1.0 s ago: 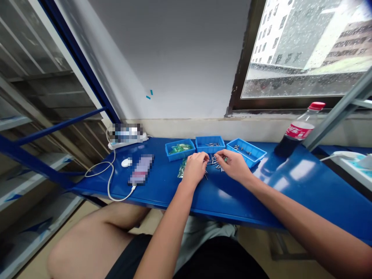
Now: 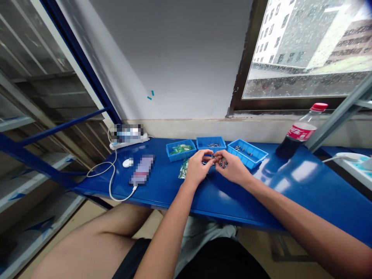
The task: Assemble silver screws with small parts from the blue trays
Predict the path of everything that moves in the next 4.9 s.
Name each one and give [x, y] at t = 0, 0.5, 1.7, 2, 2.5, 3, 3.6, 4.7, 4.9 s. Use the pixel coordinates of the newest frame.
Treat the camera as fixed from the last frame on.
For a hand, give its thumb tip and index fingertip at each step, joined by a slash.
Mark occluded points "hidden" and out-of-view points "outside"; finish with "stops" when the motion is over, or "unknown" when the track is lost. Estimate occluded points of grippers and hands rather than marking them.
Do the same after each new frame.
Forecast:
left hand: [214, 160]/[214, 154] [214, 158]/[213, 152] [212, 157]/[206, 146] [213, 157]/[208, 146] [213, 156]/[207, 148] [214, 158]/[209, 151] [211, 157]/[212, 155] [208, 163]/[213, 162] [211, 160]/[213, 160]
right hand: [218, 164]/[214, 156] [219, 160]/[215, 156] [216, 159]/[213, 160] [215, 158]/[214, 159] [214, 160]/[212, 161] [215, 161]/[212, 163] [218, 153]/[217, 156] [216, 160]/[213, 159] [216, 161]/[214, 161]

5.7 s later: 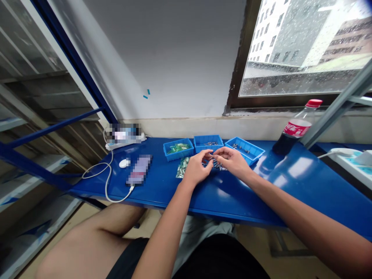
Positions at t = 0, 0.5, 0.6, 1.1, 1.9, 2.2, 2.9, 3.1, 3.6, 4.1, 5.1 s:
silver screw: [213, 156] [211, 158] [211, 156] [210, 156] [213, 156] [213, 156] [214, 151] [215, 145] hidden hidden hidden
left hand: [213, 161]/[214, 152] [211, 156]/[209, 146] [211, 157]/[212, 150] [211, 155]/[207, 157] [213, 156]/[215, 154] [213, 158]/[216, 155] [207, 157]/[209, 155] [210, 165]/[210, 161] [207, 164]/[210, 160] [207, 160]/[209, 158] [211, 156]/[208, 148]
right hand: [215, 157]/[215, 156] [211, 160]/[210, 161] [212, 159]/[210, 160] [212, 159]/[210, 159] [212, 159]/[209, 160] [212, 158]/[213, 159] [217, 150]/[214, 153] [219, 146]/[216, 149] [215, 151]/[217, 161] [213, 155]/[214, 162] [213, 162]/[212, 158]

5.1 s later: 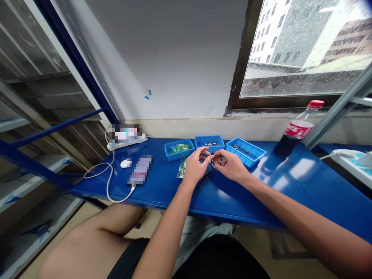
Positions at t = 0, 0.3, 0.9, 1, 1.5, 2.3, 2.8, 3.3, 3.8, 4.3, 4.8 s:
left hand: [212, 157]/[209, 149] [212, 156]/[212, 151] [209, 160]/[209, 145] [209, 160]/[206, 142] [211, 158]/[207, 144] [211, 156]/[208, 157] [213, 157]/[213, 156] [214, 157]/[216, 156] [214, 159]/[213, 159] [211, 156]/[210, 156] [213, 156]/[216, 154]

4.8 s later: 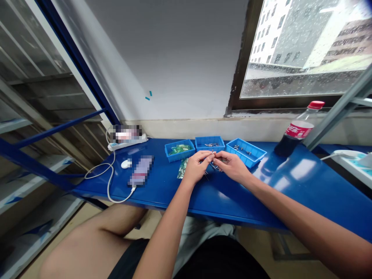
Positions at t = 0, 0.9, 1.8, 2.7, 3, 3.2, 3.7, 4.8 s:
silver screw: [214, 156] [220, 148] hidden hidden hidden hidden hidden hidden
left hand: [213, 156]/[217, 155] [209, 161]/[213, 158] [209, 162]/[213, 160] [211, 156]/[213, 152] [213, 157]/[212, 150] [216, 160]/[217, 157] [211, 161]/[209, 161] [213, 157]/[214, 156]
right hand: [213, 160]/[211, 159] [224, 148]/[221, 150] [220, 150]/[220, 156] [214, 161]/[214, 158] [217, 157]/[216, 153] [218, 159]/[216, 157] [214, 159]/[214, 160] [213, 159]/[212, 161]

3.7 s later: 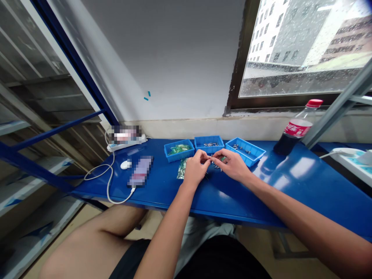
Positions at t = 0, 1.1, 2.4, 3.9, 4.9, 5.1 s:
silver screw: [210, 158] [213, 157] [213, 157] [215, 145] hidden hidden
left hand: [210, 161]/[208, 160] [213, 157]/[213, 156] [212, 157]/[215, 157] [211, 166]/[211, 162] [204, 154]/[208, 153] [207, 156]/[210, 154]
right hand: [213, 159]/[213, 160] [212, 158]/[211, 161] [212, 159]/[211, 161] [216, 145]/[216, 154] [210, 169]/[209, 171] [212, 163]/[209, 162]

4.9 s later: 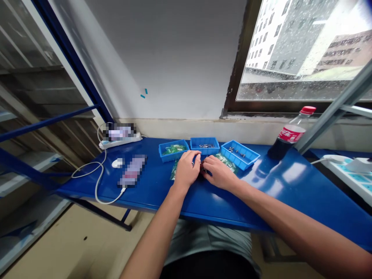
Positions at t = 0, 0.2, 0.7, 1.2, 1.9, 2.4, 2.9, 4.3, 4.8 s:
silver screw: hidden [204, 161] [206, 159] [206, 159] [206, 161] [205, 160] [207, 160] [208, 160] [219, 149]
left hand: [199, 156]/[203, 155] [202, 158]/[205, 156] [204, 161]/[208, 159] [205, 161]/[208, 162] [205, 165]/[207, 163] [204, 163]/[204, 154] [206, 163]/[208, 159] [204, 163]/[207, 158] [209, 165]/[209, 162]
right hand: [204, 172]/[203, 174] [206, 166]/[203, 165] [208, 161]/[208, 160] [209, 163]/[208, 159] [207, 162]/[207, 160] [209, 165]/[206, 161] [210, 163]/[207, 161] [208, 162]/[209, 157] [220, 153]/[218, 148]

